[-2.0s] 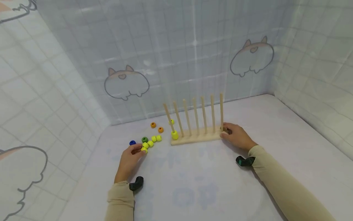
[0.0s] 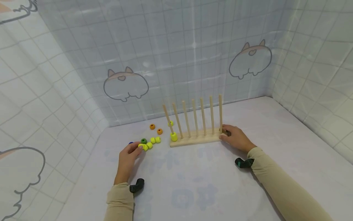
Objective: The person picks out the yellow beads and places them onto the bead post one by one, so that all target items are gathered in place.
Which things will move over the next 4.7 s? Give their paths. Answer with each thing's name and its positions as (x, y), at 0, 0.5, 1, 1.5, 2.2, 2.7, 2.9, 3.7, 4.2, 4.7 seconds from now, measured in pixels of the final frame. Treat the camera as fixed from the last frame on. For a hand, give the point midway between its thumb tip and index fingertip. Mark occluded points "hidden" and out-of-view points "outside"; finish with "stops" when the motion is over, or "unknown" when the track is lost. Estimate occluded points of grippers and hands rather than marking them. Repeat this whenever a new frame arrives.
yellow bead: (141, 147) (141, 146) (143, 144) (149, 144) (152, 141) (160, 141) (161, 141) (159, 134) (162, 130) (164, 127)
left hand: (135, 145) (136, 145) (137, 144) (143, 144) (147, 142) (154, 141) (155, 140) (154, 133) (158, 130) (159, 126)

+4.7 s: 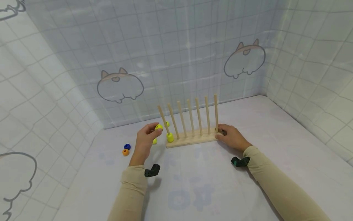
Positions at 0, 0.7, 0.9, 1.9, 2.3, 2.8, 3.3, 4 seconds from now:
yellow bead: (159, 128) (159, 124) (159, 123) (151, 110) (152, 107) (155, 104) (157, 105) (158, 104)
left hand: (155, 127) (155, 123) (155, 122) (146, 109) (147, 106) (149, 103) (152, 103) (152, 102)

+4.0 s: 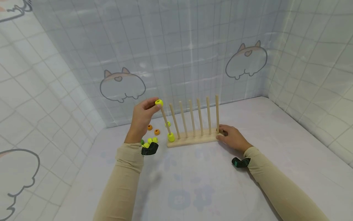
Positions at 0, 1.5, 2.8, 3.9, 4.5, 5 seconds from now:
yellow bead: (159, 103) (160, 105) (160, 106) (161, 107) (170, 133) (170, 133)
left hand: (154, 102) (156, 103) (156, 104) (157, 104) (154, 106) (141, 119)

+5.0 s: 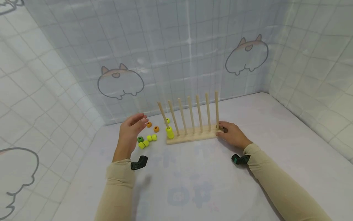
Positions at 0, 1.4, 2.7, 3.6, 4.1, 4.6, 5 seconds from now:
left hand: (139, 116) (129, 139) (136, 146) (135, 145) (135, 144) stops

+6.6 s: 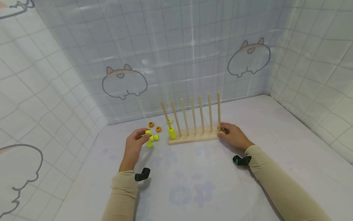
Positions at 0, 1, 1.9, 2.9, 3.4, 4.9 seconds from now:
yellow bead: (148, 133) (154, 127) (157, 121) (159, 117) (159, 113) (157, 102)
left hand: (143, 132) (149, 127) (153, 120) (154, 116) (154, 112) (152, 101)

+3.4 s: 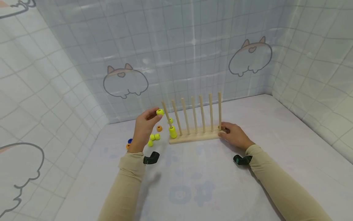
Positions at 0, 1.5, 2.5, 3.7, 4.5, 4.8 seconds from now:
yellow bead: (160, 112) (158, 101) (161, 100) stops
left hand: (155, 112) (153, 101) (156, 99) (158, 100) stops

